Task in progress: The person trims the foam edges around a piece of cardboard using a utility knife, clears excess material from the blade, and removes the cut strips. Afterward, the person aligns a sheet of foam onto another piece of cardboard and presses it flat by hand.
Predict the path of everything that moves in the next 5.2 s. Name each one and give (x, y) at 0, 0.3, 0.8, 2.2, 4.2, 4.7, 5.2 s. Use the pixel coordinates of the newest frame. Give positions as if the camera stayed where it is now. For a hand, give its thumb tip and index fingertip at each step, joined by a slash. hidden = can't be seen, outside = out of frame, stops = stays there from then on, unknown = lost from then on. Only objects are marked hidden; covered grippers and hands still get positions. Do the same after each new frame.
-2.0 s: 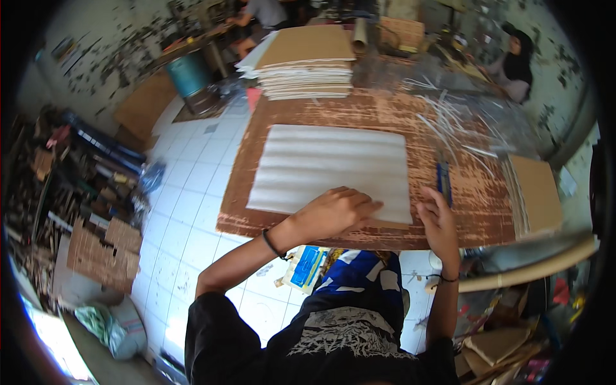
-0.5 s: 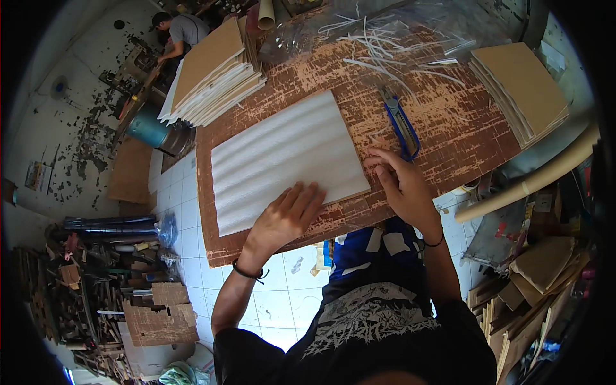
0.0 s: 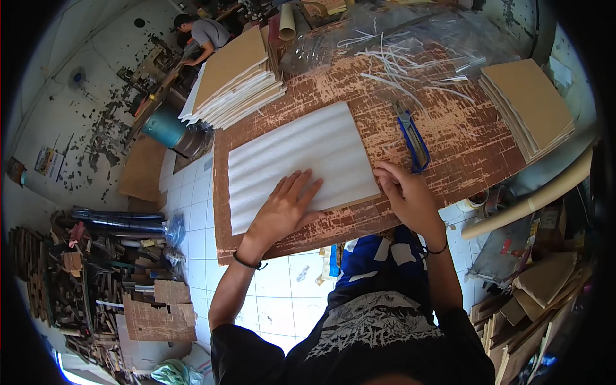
brown cardboard sheet with white foam backing: (300, 166) (294, 166) (221, 108) (254, 117) (261, 116) (256, 117) (249, 115)
left hand: (323, 218)/(316, 181) (318, 211)/(318, 186) (160, 136)/(160, 123) (166, 132)/(178, 110) (196, 134)/(200, 118) (174, 127)/(175, 105) (157, 125)/(158, 114)
right hand: (385, 177)/(380, 161) (379, 176)/(371, 158) (369, 137)/(368, 114) (323, 55)/(318, 55) (340, 61)/(330, 54) (323, 63)/(318, 49) (304, 22)/(294, 17)

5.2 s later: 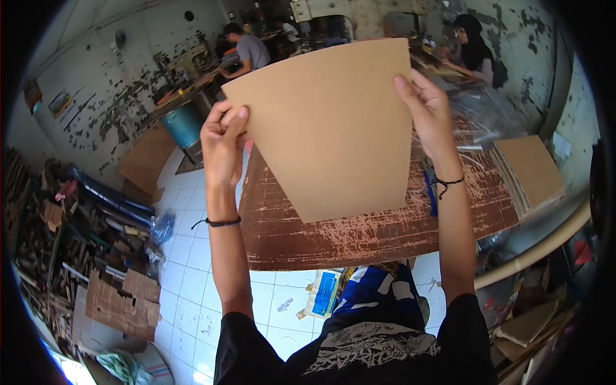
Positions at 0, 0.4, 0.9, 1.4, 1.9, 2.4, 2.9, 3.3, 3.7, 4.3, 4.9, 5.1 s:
brown cardboard sheet with white foam backing: (335, 133) (338, 132) (338, 136) (340, 140) (336, 143) (348, 163) (355, 193) stops
left hand: (243, 108)/(244, 99) (247, 118)/(244, 108) (272, 163)/(261, 151) (289, 196)/(288, 190) (305, 209)/(308, 198) (310, 208)/(304, 191) (322, 231)/(314, 217) (329, 229)/(336, 213) (351, 184)/(355, 166) (363, 167)/(360, 146) stops
right hand: (399, 79)/(388, 71) (407, 88)/(404, 75) (413, 134)/(416, 120) (405, 182)/(405, 172) (408, 182)/(402, 175) (414, 185)/(410, 179) (411, 207)/(410, 198) (383, 217)/(379, 201) (383, 222)/(378, 203) unknown

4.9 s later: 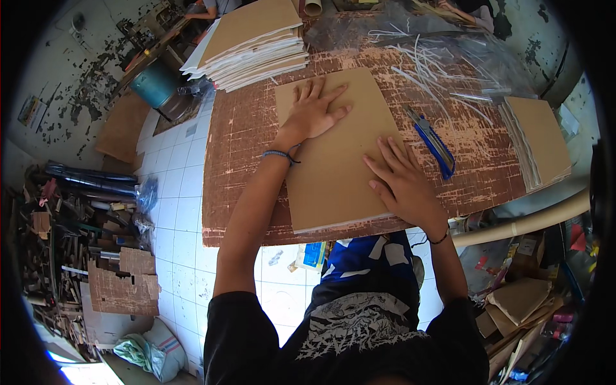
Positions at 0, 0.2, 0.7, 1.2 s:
right hand: (374, 183)/(369, 158) (373, 184)/(369, 158) (325, 207)/(319, 174) (369, 223)/(368, 185)

